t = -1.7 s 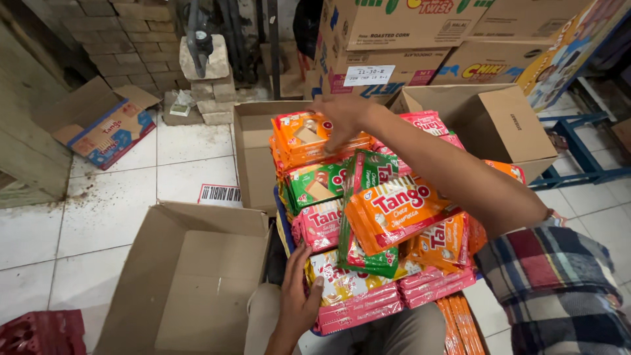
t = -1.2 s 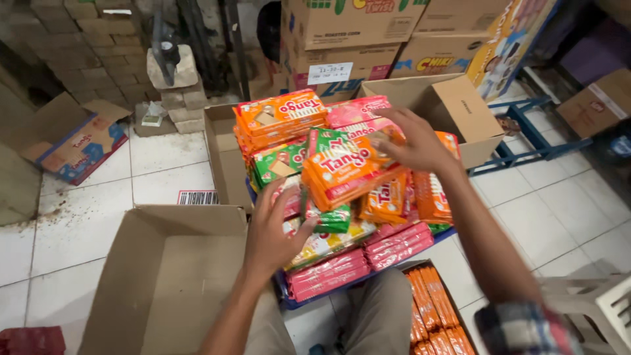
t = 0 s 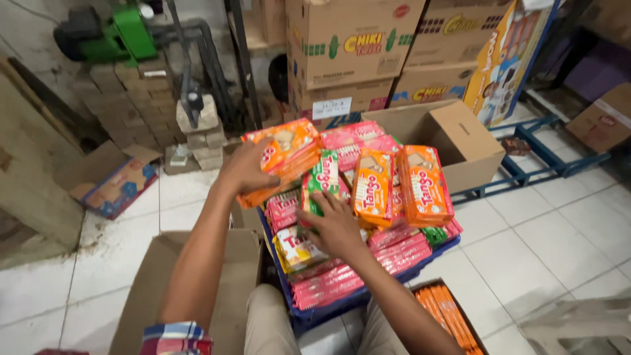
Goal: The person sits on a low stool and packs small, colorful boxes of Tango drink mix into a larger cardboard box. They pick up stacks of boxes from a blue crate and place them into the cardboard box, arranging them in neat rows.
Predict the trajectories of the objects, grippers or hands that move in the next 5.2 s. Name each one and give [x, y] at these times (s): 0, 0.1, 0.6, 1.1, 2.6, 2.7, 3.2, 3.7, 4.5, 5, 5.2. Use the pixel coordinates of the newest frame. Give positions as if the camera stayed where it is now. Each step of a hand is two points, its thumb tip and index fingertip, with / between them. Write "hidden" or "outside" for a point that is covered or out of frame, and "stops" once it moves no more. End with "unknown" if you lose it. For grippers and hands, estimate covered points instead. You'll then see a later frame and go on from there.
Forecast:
green Tango pack stack: [320, 185] [325, 182] [344, 183] [343, 190] [324, 202] [325, 200] [314, 188] [315, 185] [301, 189] stops
orange Tango pack stack: [373, 187] [373, 187] [373, 187] [373, 187] [373, 187] [373, 187] [373, 187] [379, 194] [374, 197] [311, 243] [312, 238]
left hand: [283, 183]/[272, 142] [281, 183]/[270, 143] [291, 188]/[292, 150] [298, 184]/[299, 157] [319, 233]/[318, 189] [313, 232]/[314, 192] [303, 214]/[302, 177] [304, 213]/[302, 178] [260, 262]/[249, 248] [254, 272]/[247, 256] [256, 284]/[249, 269]
right hand: [305, 235]/[298, 215] [309, 229]/[303, 211] [318, 233]/[322, 206] [341, 227]/[351, 197] [380, 255]/[397, 238] [375, 253]/[392, 236] [367, 261]/[383, 238] [362, 222]/[379, 200] [379, 216]/[386, 171] [343, 255]/[303, 224] [342, 248]/[306, 224]

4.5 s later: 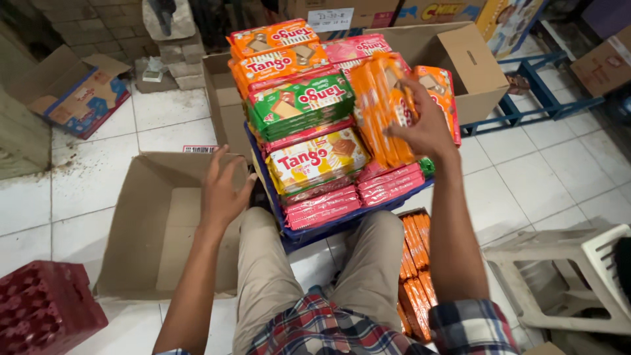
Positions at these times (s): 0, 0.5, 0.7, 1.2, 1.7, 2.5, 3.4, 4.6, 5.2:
orange Tango pack stack: [385, 108] [313, 154] [312, 151] [316, 136] stops
orange Tango pack stack: [440, 99] [440, 99] [440, 99] [440, 99] [440, 99] [425, 94] [368, 22] [354, 19] [354, 19]
left hand: [256, 175]/[244, 160] [250, 184]/[242, 169] [252, 196]/[244, 182] [271, 199]/[268, 194] [343, 220]/[340, 217] [433, 116]/[429, 78] [357, 39]/[379, 1] [414, 234]/[431, 215] [390, 316]/[388, 304]
right hand: [387, 130]/[400, 79] [346, 169]/[305, 134] [344, 163]/[307, 136] [354, 155]/[342, 134] [438, 149]/[461, 134] [388, 200]/[415, 185] [400, 154]/[429, 134] [410, 235]/[426, 223] [392, 334]/[400, 332]

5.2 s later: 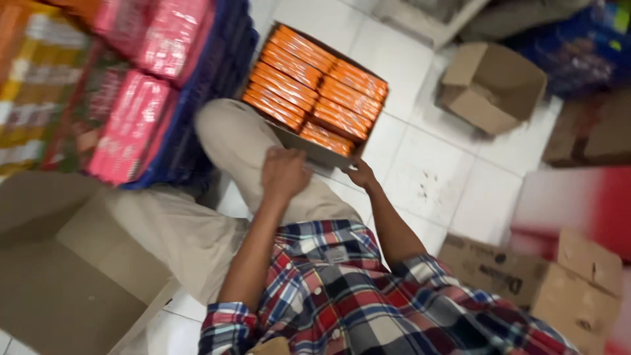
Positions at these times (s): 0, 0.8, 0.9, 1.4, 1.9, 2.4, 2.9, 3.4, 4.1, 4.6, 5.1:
orange Tango pack stack: [344, 110] [347, 94] [346, 95] [336, 115] [209, 90] outside outside outside outside outside outside
left hand: [311, 168]/[305, 159] [311, 163]/[303, 154] [310, 162]/[302, 154] [315, 155]/[307, 146] [248, 108]/[218, 75] [69, 20]/outside outside outside outside [236, 110]/[231, 92] [284, 166]/[282, 155]
right hand: [342, 168]/[347, 160] [340, 146]/[347, 118] [338, 143]/[344, 116] [342, 141]/[349, 122] [271, 140]/[272, 101] [232, 105]/[224, 62] [230, 160]/[224, 134] [227, 153]/[223, 132] [223, 152]/[219, 127] [252, 137]/[255, 111] [333, 154]/[342, 137]

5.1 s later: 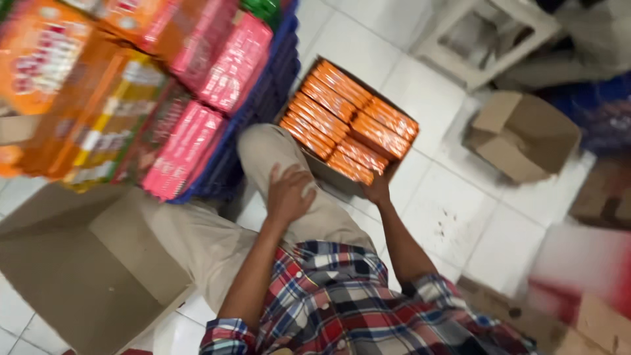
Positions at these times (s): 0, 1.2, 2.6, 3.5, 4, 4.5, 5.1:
orange Tango pack stack: [378, 136] [371, 138] outside outside hidden hidden hidden
left hand: [315, 189]/[313, 179] [311, 179]/[311, 175] outside outside outside [332, 170]/[326, 158] [349, 159]/[334, 153]
right hand: [359, 180]/[370, 164] [369, 161]/[382, 137] [267, 157]/[270, 119] [261, 168]/[267, 145] [338, 156]/[345, 143] [380, 144]/[388, 118] [379, 136]/[391, 113]

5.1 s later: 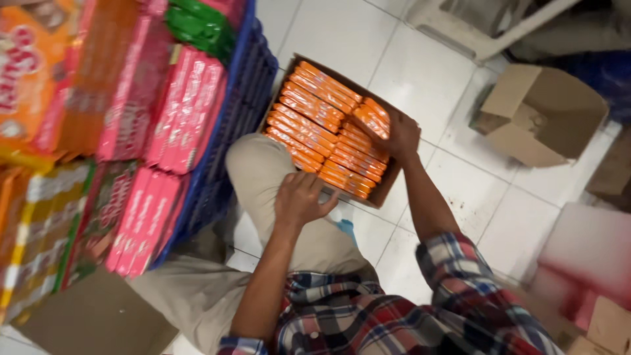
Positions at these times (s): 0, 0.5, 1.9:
orange Tango pack stack: [378, 120] [333, 154] [8, 12]
left hand: [338, 190]/[321, 183] [338, 197]/[290, 137] [65, 48]/outside
right hand: [374, 139]/[388, 110] [334, 179]/[355, 143] [251, 213]/[248, 183]

